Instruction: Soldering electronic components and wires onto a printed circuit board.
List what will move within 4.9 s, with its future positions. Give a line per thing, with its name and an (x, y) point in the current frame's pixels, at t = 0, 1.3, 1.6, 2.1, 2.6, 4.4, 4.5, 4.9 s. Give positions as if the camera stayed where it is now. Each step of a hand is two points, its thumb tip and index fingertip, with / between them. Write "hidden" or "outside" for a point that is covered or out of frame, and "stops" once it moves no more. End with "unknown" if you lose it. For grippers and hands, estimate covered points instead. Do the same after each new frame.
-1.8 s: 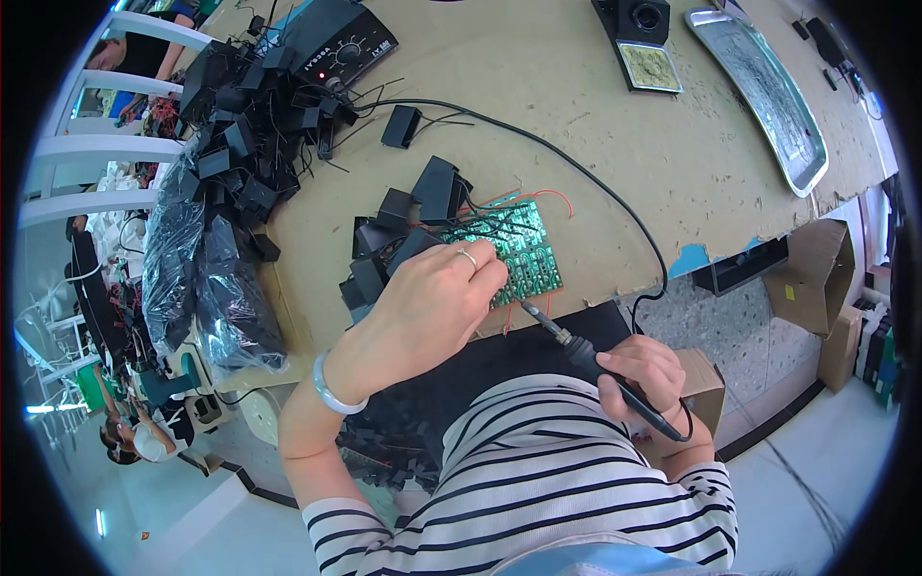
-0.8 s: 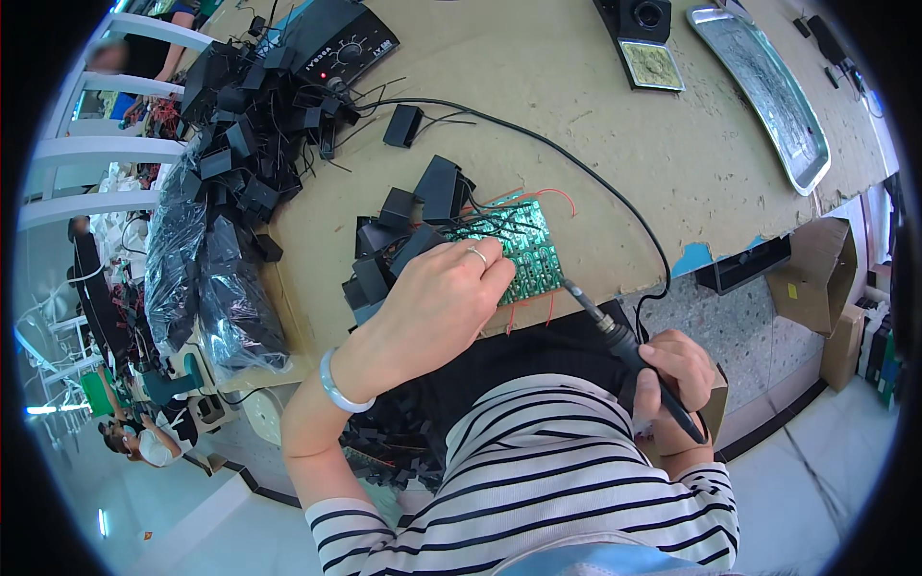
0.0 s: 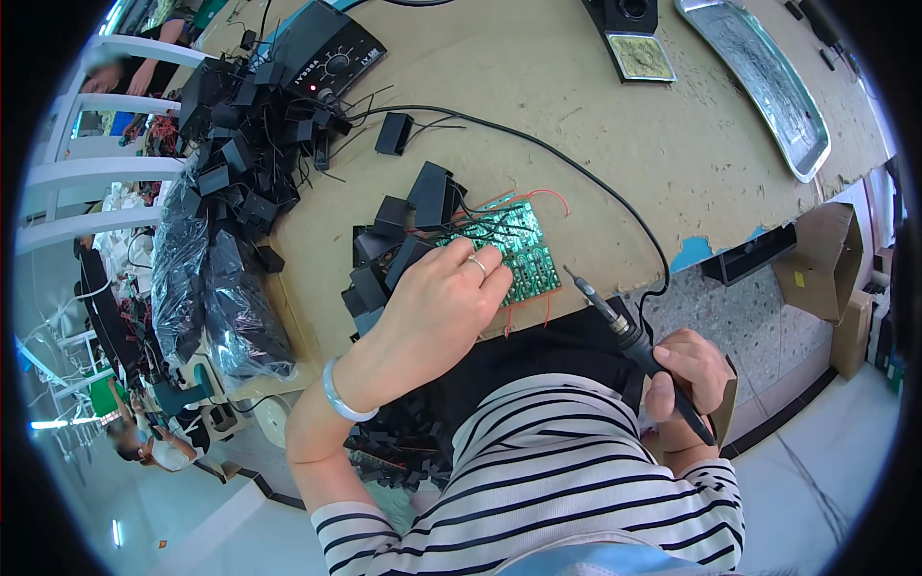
soldering iron: (634, 343) (582, 355) (614, 342) (619, 341) hidden (594, 328) (593, 328) (582, 325)
left hand: (482, 299)/(488, 286) (482, 303)/(486, 290) (480, 301)/(485, 288) (479, 299)/(485, 289) (476, 301)/(485, 288) (485, 264)/(482, 254) (483, 266)/(481, 255) (474, 274)/(480, 265)
right hand: (651, 367)/(658, 352) (603, 370)/(603, 358) (626, 359)/(633, 344) (634, 360)/(640, 344) unknown

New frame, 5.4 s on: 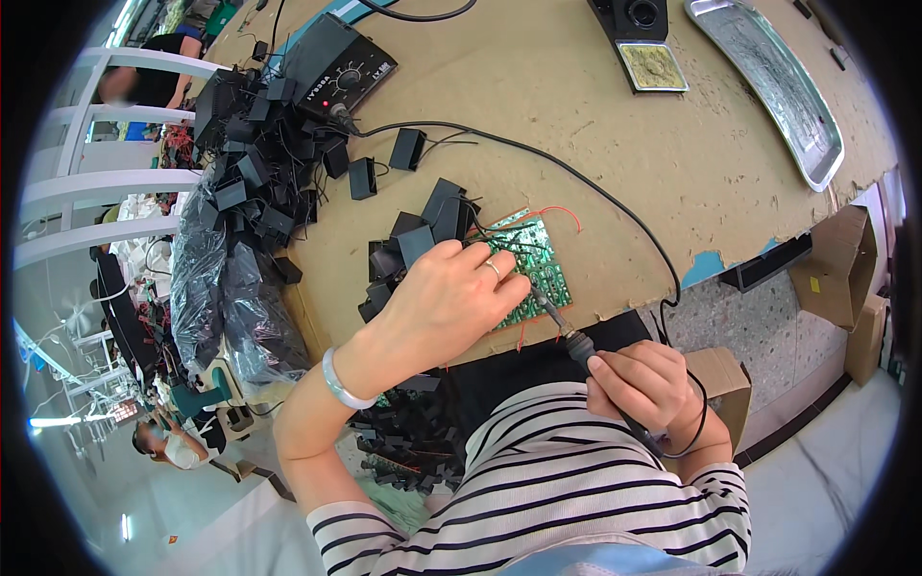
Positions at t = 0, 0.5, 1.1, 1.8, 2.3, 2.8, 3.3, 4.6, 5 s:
soldering iron: (581, 348) (612, 353) (643, 341) (660, 338) (630, 361) (611, 375) (597, 369) (646, 355) (654, 348)
black battery holder with leads: (416, 243) (413, 243) hidden hidden (456, 238) (451, 228) (456, 236) (460, 238) (480, 223)
left hand: (485, 298)/(496, 290) (482, 295)/(498, 279) (508, 262)/(493, 247) (472, 246)/(489, 227) (479, 279)/(523, 255) (492, 307)/(522, 292) (499, 308)/(515, 289) (503, 307)/(519, 289) (450, 240)/(469, 219)
right hand: (596, 367)/(598, 358) (624, 376)/(628, 362) (650, 367)/(660, 353) (665, 362)/(677, 347) (639, 384)/(648, 372) (624, 395)/(629, 381) (612, 388)/(613, 374) (658, 381)/(665, 364) (661, 373)/(671, 358)

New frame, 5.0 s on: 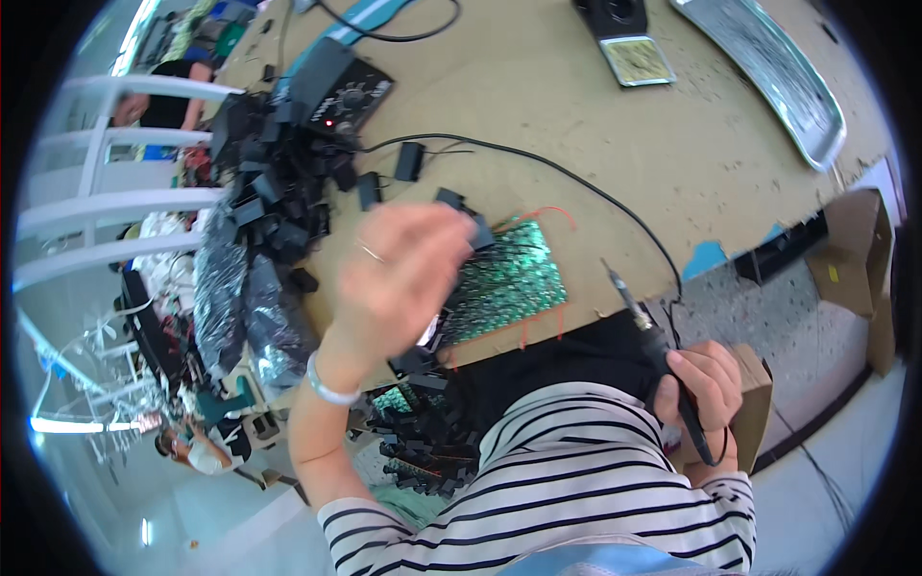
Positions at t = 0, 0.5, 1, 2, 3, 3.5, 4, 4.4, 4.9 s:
soldering iron: (655, 344) (653, 339) (648, 342) (598, 339) (628, 345) (628, 352) (617, 364) stops
black battery holder with leads: (370, 190) (378, 192) (376, 244) hidden hidden hidden (477, 260) (482, 254) (484, 252)
left hand: (447, 247)/(462, 226) (390, 187)/(384, 160) (354, 180)/(368, 170) (520, 284)/(511, 279) (517, 285)/(509, 276) (502, 313)/(517, 291) (521, 301)/(529, 293) (524, 296)/(535, 289) (528, 293)/(531, 287)
right hand: (664, 369)/(672, 353) (668, 365)/(671, 347) (656, 367)/(665, 351) (615, 359)/(613, 343) (639, 367)/(645, 352) (639, 374)/(644, 358) (631, 384)/(633, 368) stops

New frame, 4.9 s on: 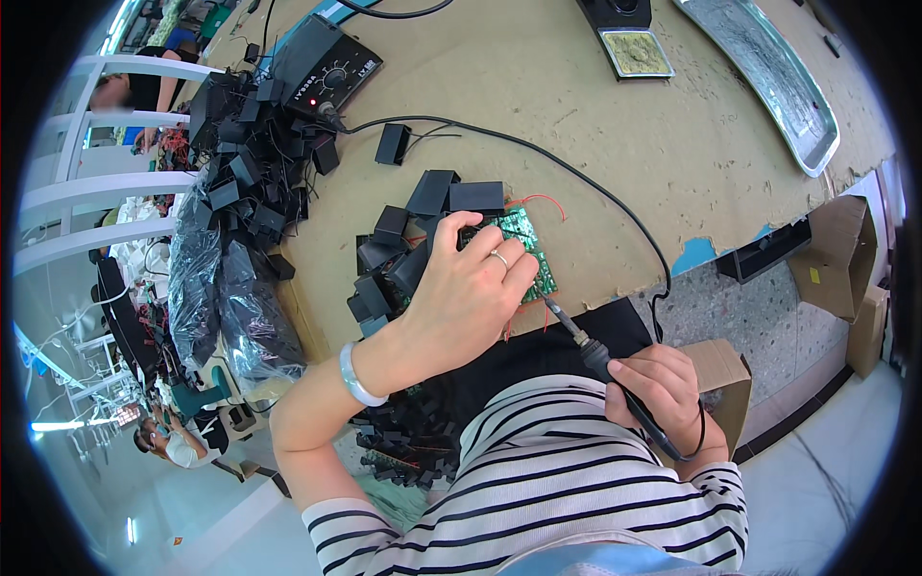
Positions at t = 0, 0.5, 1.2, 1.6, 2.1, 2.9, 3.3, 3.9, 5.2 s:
soldering iron: (596, 357) (621, 350) (637, 341) (633, 342) (626, 340) (600, 328) (596, 328) (632, 328) (609, 353)
black battery holder with leads: (393, 144) (393, 144) (393, 144) (424, 168) (477, 214) hidden hidden hidden (492, 217)
black battery holder with leads: (468, 238) (465, 239) (445, 242) (445, 242) hidden hidden hidden hidden hidden
left hand: (514, 282)/(517, 276) (513, 286)/(519, 278) (361, 155)/(361, 141) (442, 143)/(435, 130) (479, 210)/(483, 200) (522, 255)/(518, 250) (519, 253)/(516, 254) (511, 252)/(515, 249) (525, 285)/(527, 269)
right hand: (612, 376)/(613, 362) (633, 373)/(639, 361) (647, 365)/(657, 353) (643, 366)/(653, 354) (636, 361)/(643, 348) (614, 350)/(620, 334) (612, 350)/(614, 332) (642, 352)/(651, 334) (623, 373)/(628, 361)

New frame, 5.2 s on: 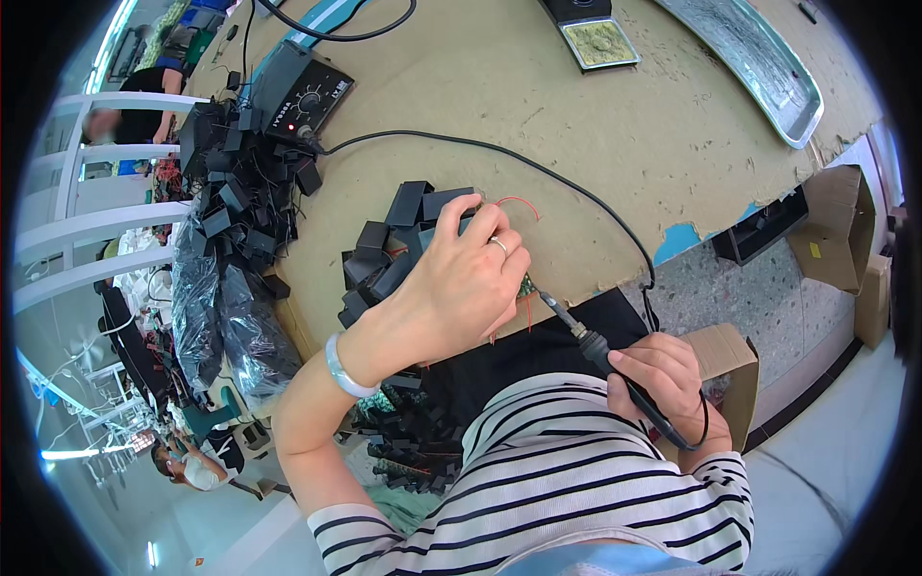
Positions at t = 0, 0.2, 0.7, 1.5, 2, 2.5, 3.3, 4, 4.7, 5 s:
soldering iron: (595, 348) (593, 347) (586, 350) (627, 337) (659, 330) (672, 339) (664, 245) (628, 303) (611, 289) (571, 297)
green circuit board with wired battery holders: (524, 285) (524, 285) (524, 285) (524, 285) (509, 278) (244, 363) (383, 477) hidden hidden hidden
black battery holder with leads: hidden hidden hidden hidden hidden hidden hidden hidden (327, 259) (354, 276)
left hand: (506, 287)/(506, 272) (507, 286)/(506, 272) (508, 285)/(508, 269) (505, 286)/(503, 273) (496, 304)/(499, 212) (231, 422)/(163, 294) (360, 472)/(332, 483) (348, 424)/(332, 440) (291, 259)/(293, 253) (295, 291)/(304, 280)
right hand: (612, 368)/(614, 356) (611, 367)/(612, 354) (602, 368)/(602, 356) (638, 361)/(645, 347) (668, 358)/(678, 344) (681, 369)/(689, 353) (700, 281)/(707, 258) (665, 339)/(663, 317) (631, 315)/(633, 296) (596, 319)/(595, 303)

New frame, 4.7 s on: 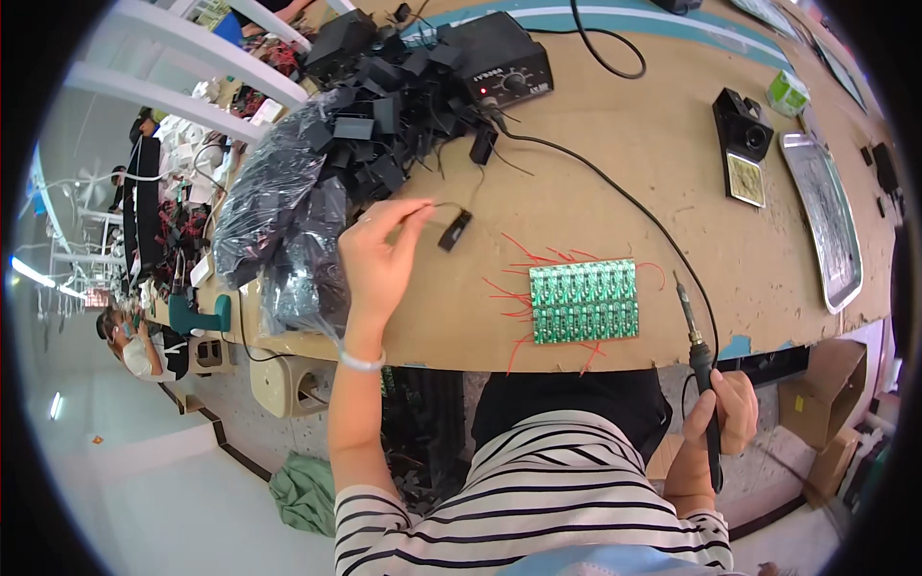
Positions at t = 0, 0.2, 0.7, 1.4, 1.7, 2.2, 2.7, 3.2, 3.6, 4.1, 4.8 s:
soldering iron: (702, 360) (670, 356) (604, 344) (581, 342) (592, 349) (623, 354) (625, 360) (615, 365) (584, 357) (577, 356) (617, 358)
black battery holder with leads: (455, 230) (487, 261) hidden hidden hidden hidden (475, 267) (477, 260) (476, 266) stops
left hand: (418, 212)/(422, 207) (418, 244)/(430, 239) (516, 285)/(519, 280) (525, 286)/(520, 285) (527, 283)/(523, 283) (524, 281)/(521, 279) (516, 312)/(519, 296) (500, 300)/(501, 290) (503, 320)/(518, 299) (513, 312)/(515, 303) (518, 311)/(516, 307)
right hand: (708, 383)/(714, 370) (682, 379)/(687, 367) (618, 362)/(622, 348) (590, 362)/(593, 345) (600, 374)/(604, 357) (628, 382)/(637, 362) (629, 386)/(640, 367) (625, 392)/(632, 373) (593, 382)/(598, 359) (586, 382)/(589, 359) (621, 386)/(630, 367)

